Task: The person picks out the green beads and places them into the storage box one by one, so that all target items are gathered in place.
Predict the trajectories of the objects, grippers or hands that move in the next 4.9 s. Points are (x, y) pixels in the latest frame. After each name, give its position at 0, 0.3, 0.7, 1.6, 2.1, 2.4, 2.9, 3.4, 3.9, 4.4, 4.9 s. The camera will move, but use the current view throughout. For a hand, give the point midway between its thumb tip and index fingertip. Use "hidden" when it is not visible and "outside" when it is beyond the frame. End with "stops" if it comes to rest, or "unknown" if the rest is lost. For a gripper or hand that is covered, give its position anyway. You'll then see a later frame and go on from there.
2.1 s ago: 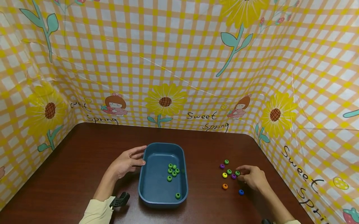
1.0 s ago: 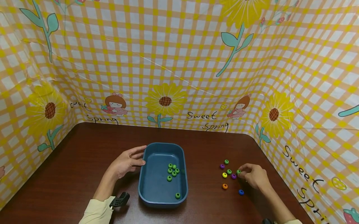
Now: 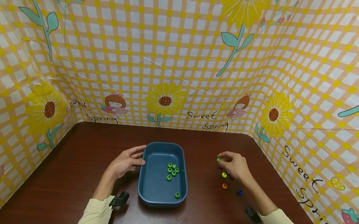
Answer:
green bead: (219, 160) (209, 157) (191, 153) (176, 154) (176, 155) (176, 155) (176, 155) (175, 156) (175, 158) stops
right hand: (227, 158) (218, 156) (200, 153) (184, 153) (184, 154) (185, 154) (185, 154) (185, 154) (185, 155) (191, 153) (209, 155)

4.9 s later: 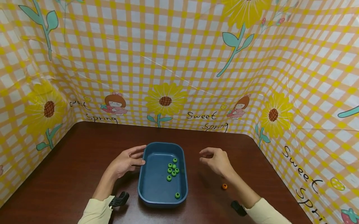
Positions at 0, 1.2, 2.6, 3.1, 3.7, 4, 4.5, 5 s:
green bead: (229, 172) (229, 172) (226, 167) (213, 162) (196, 159) (184, 158) (173, 158) (168, 158)
right hand: (209, 155) (237, 169) (233, 165) (221, 161) (204, 158) (193, 157) (181, 157) (177, 157)

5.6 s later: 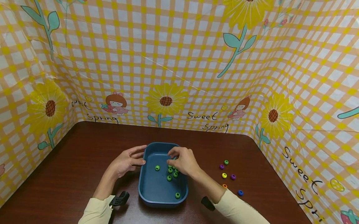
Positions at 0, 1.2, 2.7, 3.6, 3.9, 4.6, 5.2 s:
green bead: (226, 162) hidden hidden (226, 162) (226, 163) (215, 156) (197, 155)
right hand: (177, 158) (206, 149) (234, 158) (235, 161) (234, 162) (223, 155) (205, 155)

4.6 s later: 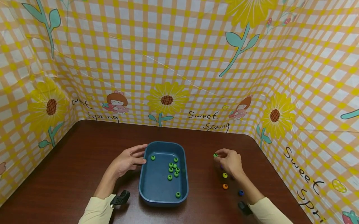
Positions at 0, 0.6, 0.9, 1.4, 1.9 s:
green bead: (215, 156) (198, 154) (187, 155) (173, 157) hidden
right hand: (224, 155) (206, 154) (195, 155) (182, 157) unknown

